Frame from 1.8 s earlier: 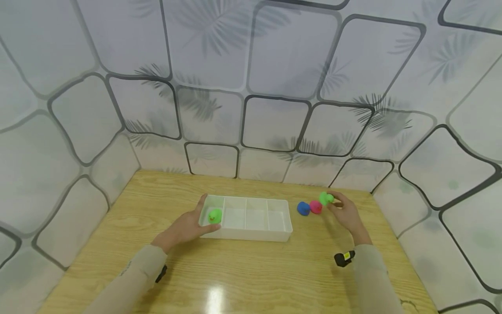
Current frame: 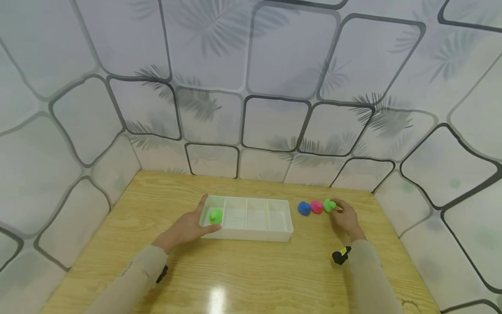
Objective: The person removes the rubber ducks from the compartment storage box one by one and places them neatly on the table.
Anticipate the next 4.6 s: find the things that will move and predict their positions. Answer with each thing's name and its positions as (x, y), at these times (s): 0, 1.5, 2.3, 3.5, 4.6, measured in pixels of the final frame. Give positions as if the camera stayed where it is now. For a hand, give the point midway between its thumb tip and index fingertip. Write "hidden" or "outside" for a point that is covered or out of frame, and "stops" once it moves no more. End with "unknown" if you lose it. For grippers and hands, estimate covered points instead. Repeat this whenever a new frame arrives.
right hand: (331, 205) (331, 203) (312, 186) (260, 189) (223, 204)

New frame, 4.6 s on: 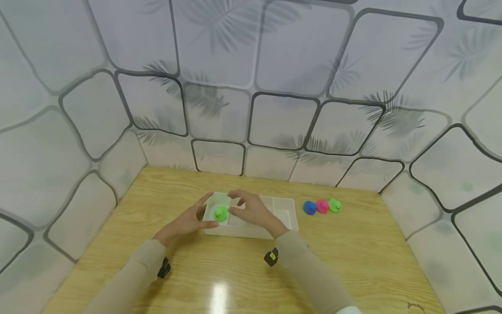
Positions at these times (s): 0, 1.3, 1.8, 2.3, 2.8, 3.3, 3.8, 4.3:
green rubber duck: (220, 214) (221, 213) (220, 212) (220, 212) (219, 208) (220, 206) (222, 201) (228, 200)
right hand: (228, 202) (219, 212) (218, 212) (217, 213) (217, 208) (217, 206) (219, 201) (223, 201)

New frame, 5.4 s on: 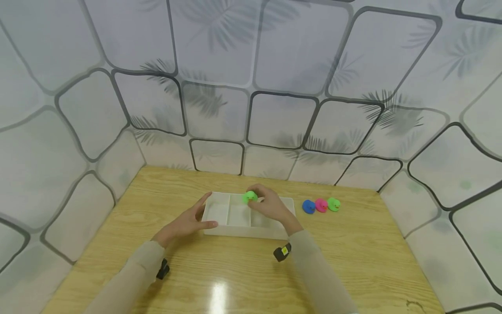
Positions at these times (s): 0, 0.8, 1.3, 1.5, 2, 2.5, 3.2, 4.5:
green rubber duck: (249, 197) (273, 193) (295, 192) (303, 192) (319, 193) (331, 195) (345, 198) (347, 207)
right hand: (247, 196) (272, 192) (295, 190) (303, 190) (318, 192) (332, 193) (346, 197) (349, 207)

